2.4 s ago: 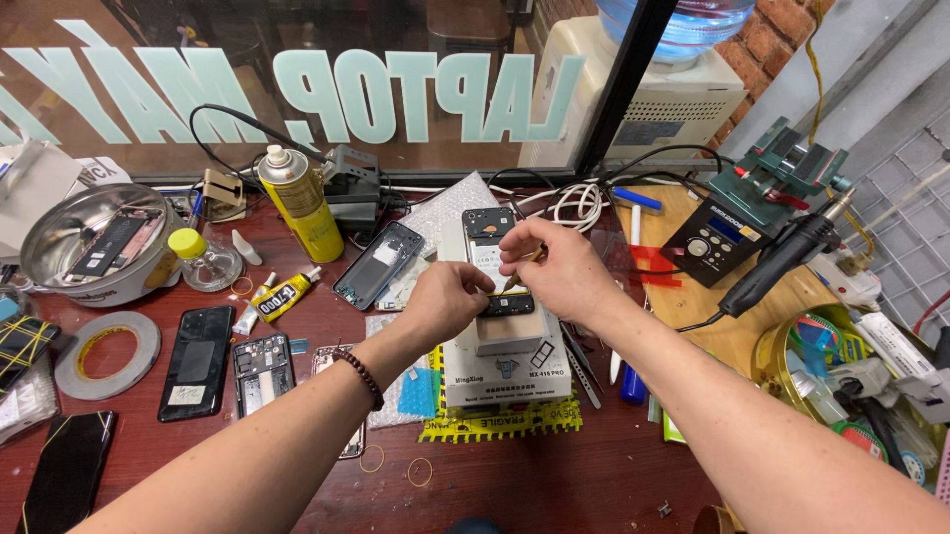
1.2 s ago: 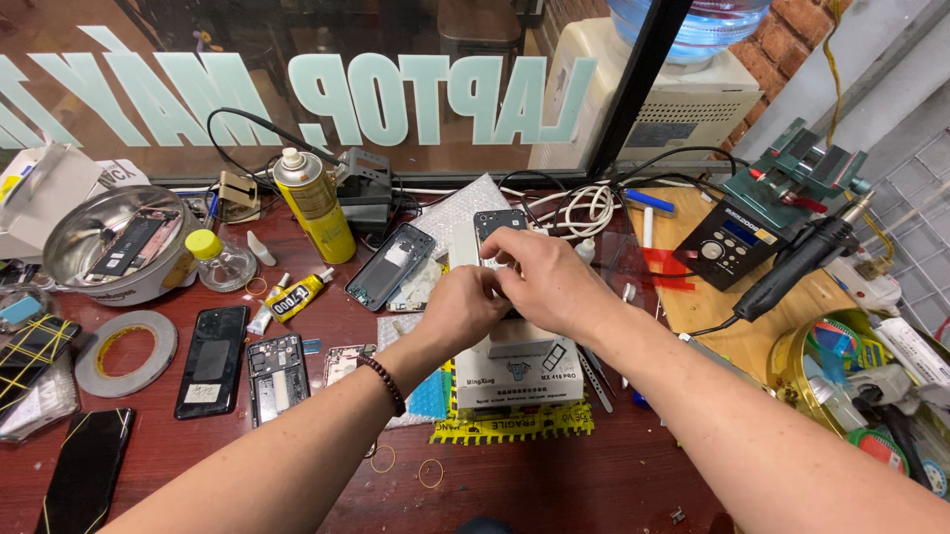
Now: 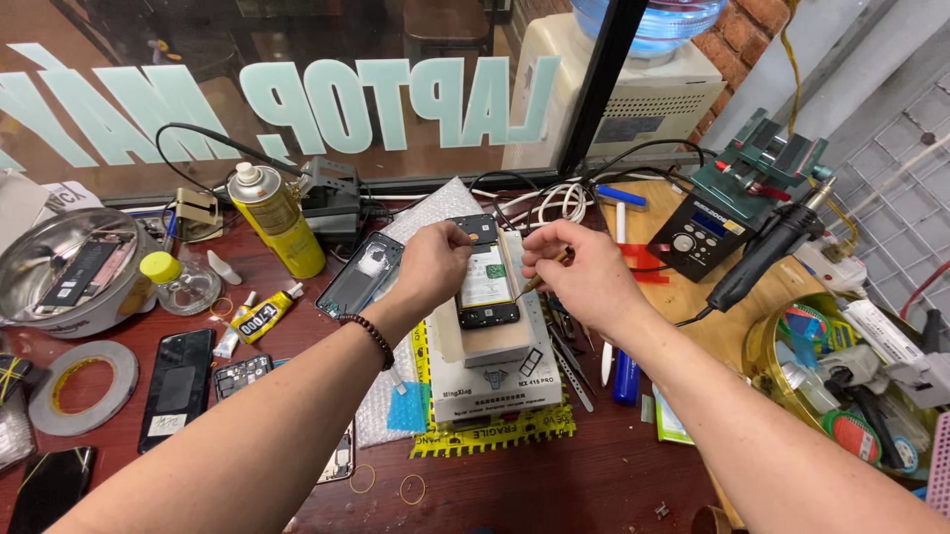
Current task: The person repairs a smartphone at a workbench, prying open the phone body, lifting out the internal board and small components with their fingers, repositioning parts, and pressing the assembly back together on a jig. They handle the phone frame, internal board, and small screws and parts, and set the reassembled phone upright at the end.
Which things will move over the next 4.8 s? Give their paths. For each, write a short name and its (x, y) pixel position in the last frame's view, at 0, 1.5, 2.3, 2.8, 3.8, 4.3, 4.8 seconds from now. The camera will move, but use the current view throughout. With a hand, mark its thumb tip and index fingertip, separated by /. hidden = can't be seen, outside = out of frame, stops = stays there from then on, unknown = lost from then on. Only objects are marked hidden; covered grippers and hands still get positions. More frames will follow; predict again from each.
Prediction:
small gold precision screwdriver: (543, 274) hidden (452, 275) (462, 274) (481, 273) (513, 263) (524, 267)
left hand: (465, 251)/(465, 247) (467, 307)/(464, 295) (470, 311)/(467, 303) (473, 310)/(469, 310) (471, 310)/(468, 309) (461, 305)/(465, 301) (461, 295)/(460, 288)
right hand: (538, 262)/(527, 248) (463, 275)/(456, 266) (460, 272)/(429, 266) (441, 275)/(430, 267) (473, 267)/(457, 252) (511, 253)/(497, 237) (523, 252)/(508, 238)

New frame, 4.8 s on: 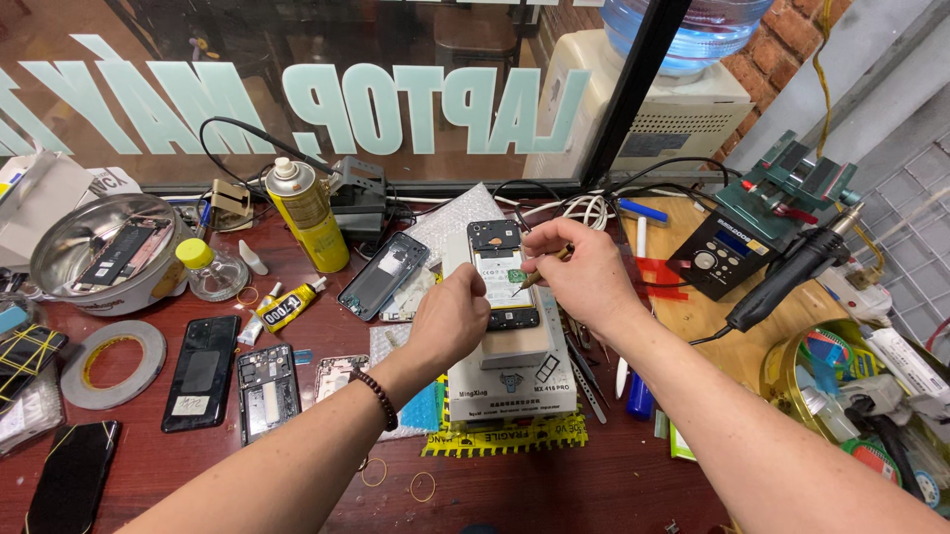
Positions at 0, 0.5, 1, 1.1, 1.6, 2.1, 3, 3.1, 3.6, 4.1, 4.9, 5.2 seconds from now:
small gold precision screwdriver: (540, 273) (567, 275) (559, 279) (554, 277) (525, 291) (519, 287) hidden hidden hidden hidden (485, 283) (483, 284)
left hand: (476, 300)/(475, 293) (485, 259)/(486, 238) (470, 255)/(473, 241) (468, 263)/(466, 254) (487, 304)/(471, 300) (487, 302)/(473, 297) (482, 300)/(472, 297) (481, 298)/(474, 296) (486, 303)/(468, 297) (481, 297)/(478, 298) (477, 312)/(477, 308) (478, 328)/(482, 318)
right hand: (539, 259)/(526, 245) (565, 263)/(552, 249) (557, 266)/(546, 254) (548, 266)/(537, 254) (508, 289)/(499, 279) (503, 284)/(494, 276) (478, 287)/(465, 280) (478, 295)/(457, 288) (484, 294)/(469, 283) (478, 291)/(447, 285) (479, 289)/(470, 273) (489, 294)/(467, 283)

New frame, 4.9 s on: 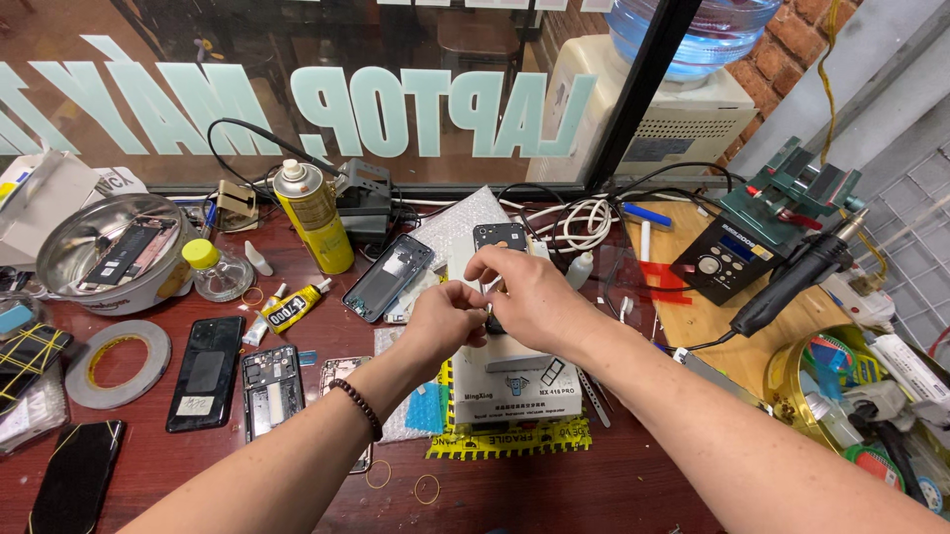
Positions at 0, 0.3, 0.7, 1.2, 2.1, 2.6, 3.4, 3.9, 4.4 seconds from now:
small gold precision screwdriver: (493, 286) (491, 287) (511, 285) (553, 272) (564, 293) (556, 294) (509, 293) stops
left hand: (484, 314)/(483, 310) (485, 331)/(489, 320) (486, 335)/(486, 325) (489, 295)/(484, 300) (490, 287)/(477, 287) (501, 302)/(482, 300) stops
right hand: (487, 292)/(478, 276) (497, 297)/(475, 286) (511, 287)/(486, 273) (549, 265)/(541, 245) (558, 287)/(549, 272) (536, 293)/(529, 281) (508, 295)/(487, 285) stops

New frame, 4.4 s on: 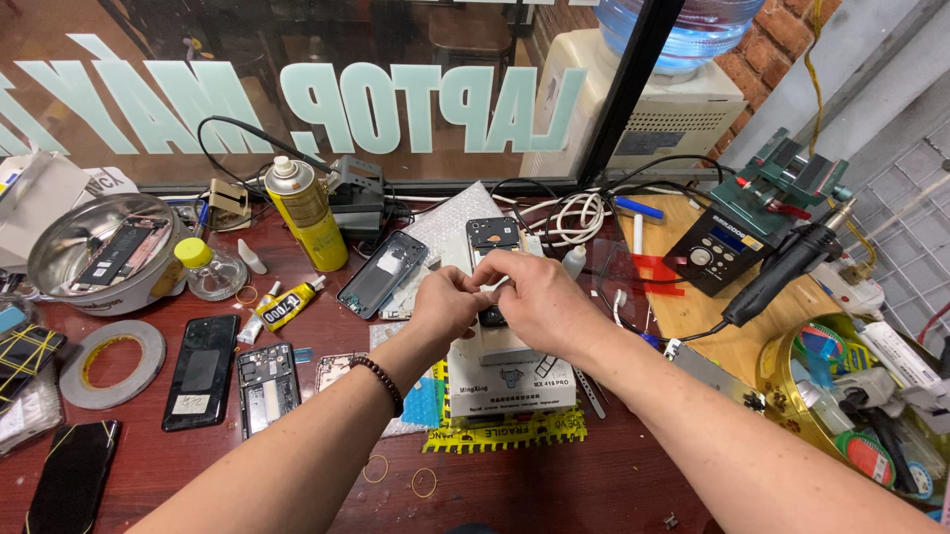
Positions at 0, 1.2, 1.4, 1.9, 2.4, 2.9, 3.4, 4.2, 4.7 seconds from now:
small gold precision screwdriver: (500, 285) (562, 273) (566, 274) (560, 284) (548, 291) (529, 283) (532, 282) (537, 280) (547, 271)
left hand: (497, 294)/(474, 297) (495, 261)/(498, 256) (483, 254)/(487, 251) (499, 304)/(498, 296) (500, 305)/(496, 298) (507, 303)/(496, 295) (501, 305)/(496, 297) (500, 305)/(496, 298) (506, 300)/(503, 302)
right hand: (505, 289)/(476, 281) (561, 266)/(553, 246) (561, 268)/(555, 248) (547, 287)/(533, 270) (532, 288)/(525, 272) (529, 291)/(503, 276) (517, 283)/(510, 274) (535, 280)/(514, 264) (544, 265)/(538, 243)

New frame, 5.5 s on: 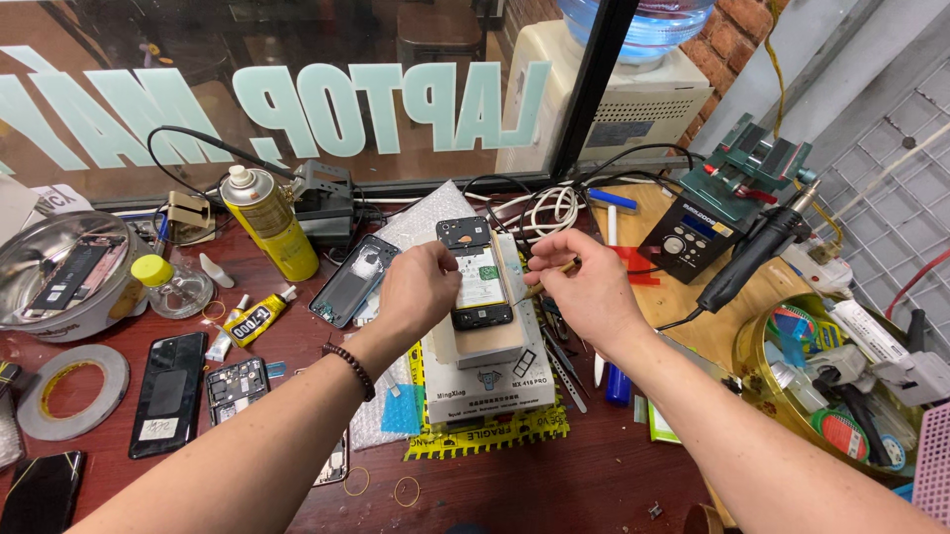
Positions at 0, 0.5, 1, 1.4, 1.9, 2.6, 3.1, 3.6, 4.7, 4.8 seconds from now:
small gold precision screwdriver: (551, 277) (535, 287) (511, 280) (513, 270) (514, 272) (515, 275) (520, 265) hidden hidden hidden
left hand: (455, 275)/(454, 272) (488, 306)/(486, 290) (487, 307)/(483, 287) (488, 306)/(487, 288) (486, 306)/(485, 288) (487, 306)/(486, 288) (490, 301)/(484, 294) (465, 256)/(462, 256) (470, 328)/(466, 308) (471, 326)/(467, 310)
right hand: (544, 270)/(535, 254) (530, 275)/(521, 262) (507, 276)/(494, 264) (513, 274)/(496, 261) (507, 278)/(493, 265) (505, 282)/(489, 264) (518, 257)/(505, 234) (553, 259)/(532, 236) (502, 322)/(503, 301) (500, 321)/(504, 300)

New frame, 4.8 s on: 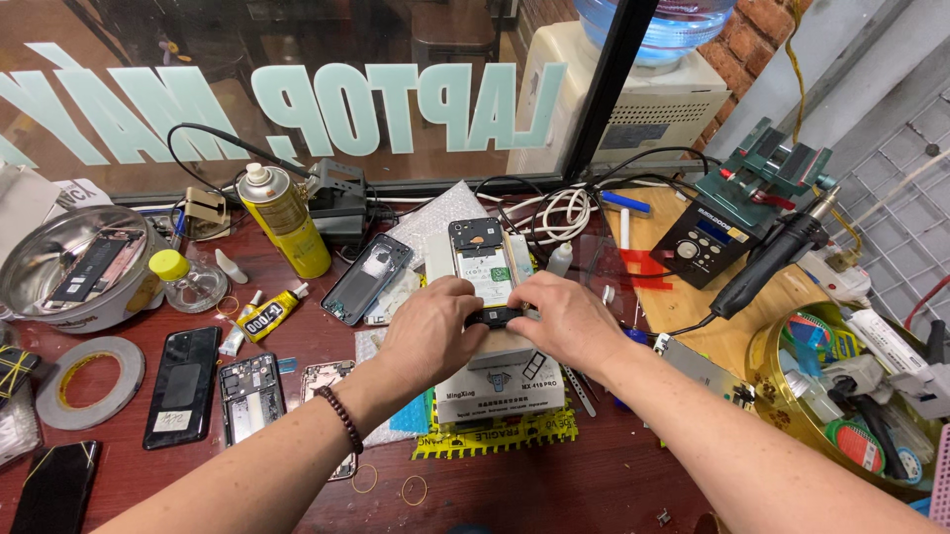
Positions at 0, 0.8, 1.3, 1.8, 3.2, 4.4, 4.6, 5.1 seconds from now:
black phone speaker cover: (493, 316) (492, 316) (493, 314) (503, 304) (495, 311) (489, 290) stops
left hand: (481, 330)/(478, 314) (481, 331)/(478, 314) (478, 329)/(471, 323) (499, 322)/(492, 305) (488, 329)/(484, 304) (470, 309)/(464, 301) (480, 338)/(477, 319) (482, 330)/(477, 324)
right hand: (511, 326)/(515, 305) (512, 326)/(515, 301) (517, 331)/(519, 305) (511, 327)/(508, 300) (510, 322)/(514, 305) (516, 305)/(521, 293) (507, 331)/(511, 309) (517, 292)/(517, 283)

